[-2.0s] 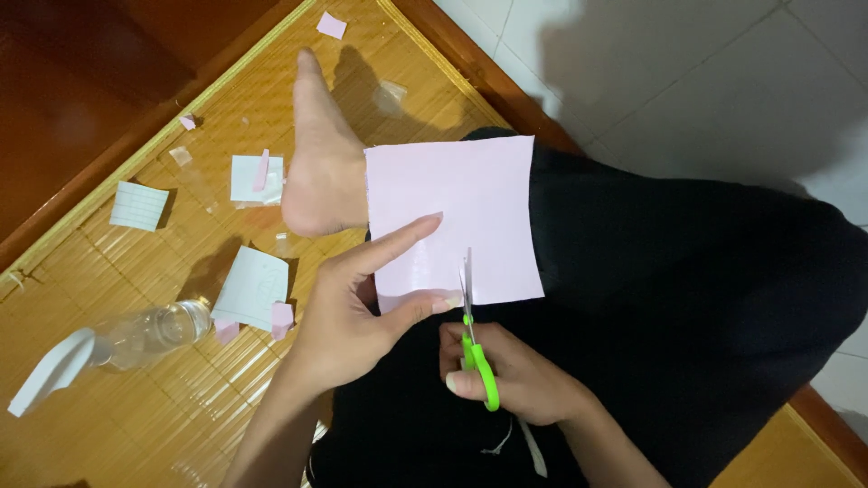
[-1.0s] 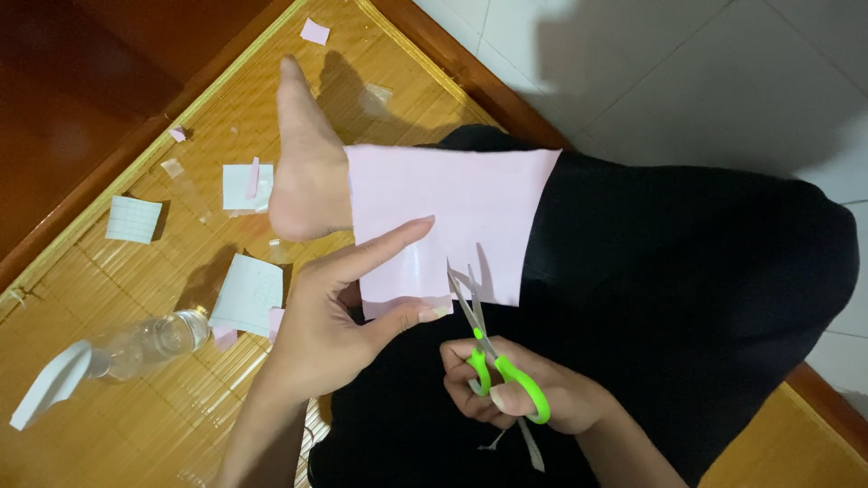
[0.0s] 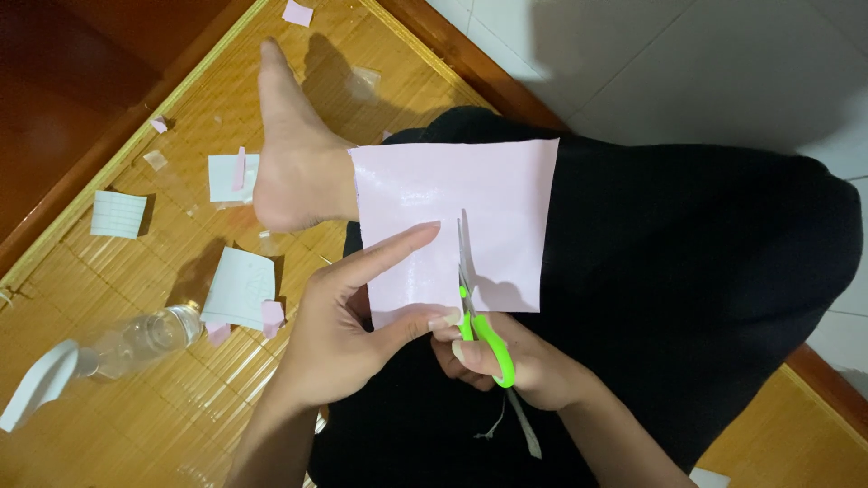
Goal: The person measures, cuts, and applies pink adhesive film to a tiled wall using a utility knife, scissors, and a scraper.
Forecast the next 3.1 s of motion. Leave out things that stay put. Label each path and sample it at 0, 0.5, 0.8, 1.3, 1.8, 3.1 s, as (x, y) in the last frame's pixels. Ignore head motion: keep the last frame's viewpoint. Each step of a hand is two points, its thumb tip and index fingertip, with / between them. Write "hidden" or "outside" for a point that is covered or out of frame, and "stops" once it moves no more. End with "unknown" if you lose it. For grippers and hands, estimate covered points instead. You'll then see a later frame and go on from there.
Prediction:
right hand: (459, 343)/(444, 355) (452, 336)/(453, 365) (449, 338)/(450, 365) (439, 343)/(450, 366) (459, 333)/(448, 361) (437, 325)/(447, 353)

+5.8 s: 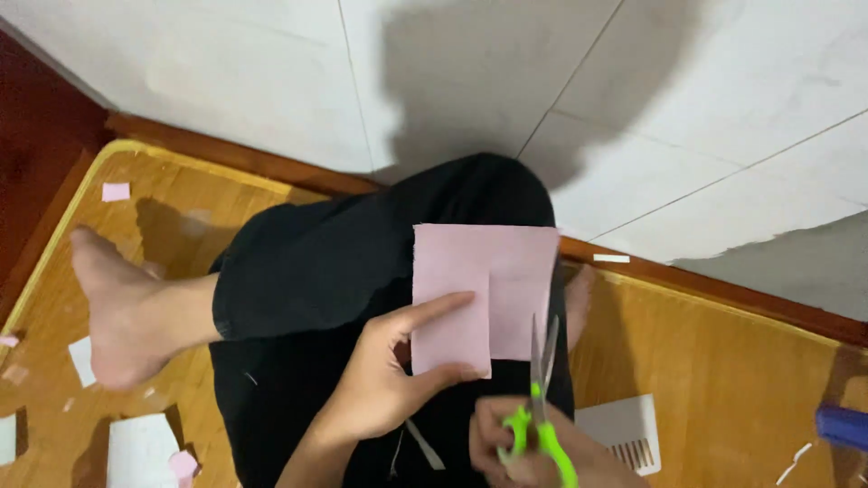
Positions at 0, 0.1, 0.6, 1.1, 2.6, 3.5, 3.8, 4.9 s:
pink adhesive film sheet: (483, 291) (474, 291) (442, 301) (428, 310) (373, 323) (362, 331) (359, 333) (303, 351)
green-handled scissors: (537, 403) (531, 386) (495, 362) (453, 364) (409, 360) (397, 354) (399, 349) (389, 392)
left hand: (468, 380)/(472, 306) (459, 377)/(460, 301) (436, 390)/(433, 310) (425, 404)/(418, 322) (384, 438)/(372, 347) (377, 437)/(363, 349) (378, 440)/(363, 353) (350, 466)/(325, 362)
right hand: (509, 463)/(511, 450) (483, 455)/(506, 433) (482, 391)/(484, 412) (443, 396)/(427, 401) (385, 386)/(372, 358) (377, 394)/(368, 396) (405, 394)/(385, 389) (395, 483)/(385, 450)

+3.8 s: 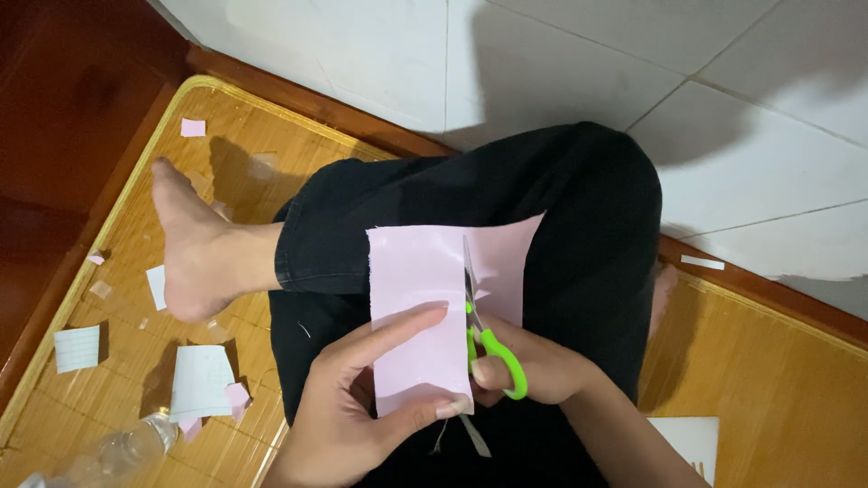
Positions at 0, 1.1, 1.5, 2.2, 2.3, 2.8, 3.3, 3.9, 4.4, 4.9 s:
pink adhesive film sheet: (445, 298) (388, 308) (371, 328) (413, 342) (416, 344) (470, 318) (528, 299) (377, 422) (370, 415) (367, 427)
green-handled scissors: (476, 320) (467, 364) (648, 211) (602, 186) (584, 183) (661, 168) (728, 153) (435, 121) (356, 138) (274, 157)
left hand: (453, 413)/(448, 320) (423, 433)/(410, 324) (415, 473)/(398, 352) (364, 470)/(390, 385) (378, 467)/(384, 393) (301, 465)/(208, 270) (474, 260)/(458, 171) outside/(274, 352) (303, 475)/(330, 410) outside/(346, 390)
right hand: (481, 369)/(453, 356) (467, 460)/(455, 422) (542, 246)/(584, 252) (490, 233)/(544, 220) (474, 233)/(529, 221) (526, 209)/(593, 200) (584, 192)/(631, 195) (355, 259)/(406, 213) (321, 296)/(363, 221) (278, 314)/(302, 239)

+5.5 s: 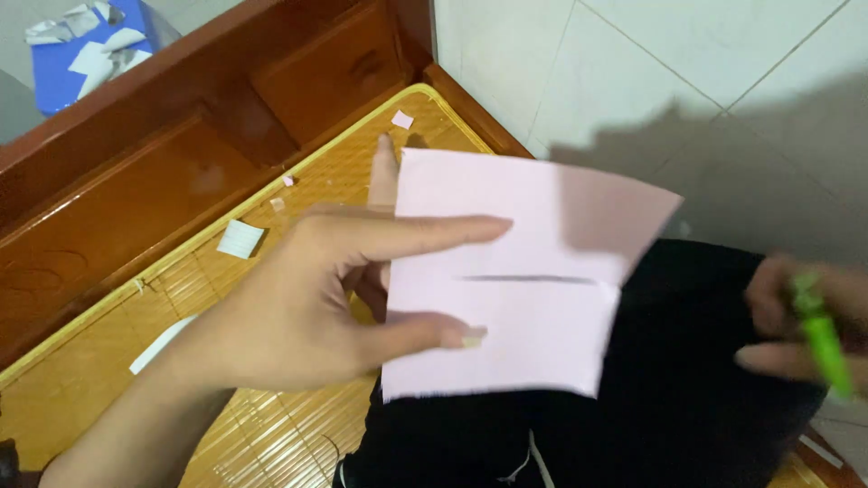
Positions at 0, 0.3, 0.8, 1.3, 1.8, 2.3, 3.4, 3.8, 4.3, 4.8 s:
pink adhesive film sheet: (513, 271) (490, 249) (534, 316) (532, 322) (538, 333) (539, 338) (536, 346) (532, 346) (539, 347) (569, 302)
green-handled scissors: (814, 319) (705, 378) (622, 376) (612, 370) (600, 381) (586, 378) (585, 388) (581, 387) (577, 386) (665, 414)
left hand: (452, 352)/(492, 237) (435, 326)/(488, 224) (490, 402)/(563, 286) (496, 410)/(565, 297) (496, 421)/(578, 306) (516, 431)/(590, 313) (511, 440)/(590, 320) (508, 441)/(589, 319) (510, 440)/(600, 321) (476, 441)/(545, 274)
right hand: (756, 366)/(768, 329) (700, 451)/(679, 393) (641, 478)/(665, 419) (675, 481)/(664, 425) outside/(645, 417) (646, 480)/(674, 435) (643, 486)/(639, 439) (637, 485)/(637, 445) (630, 477)/(631, 448) outside/(638, 421)

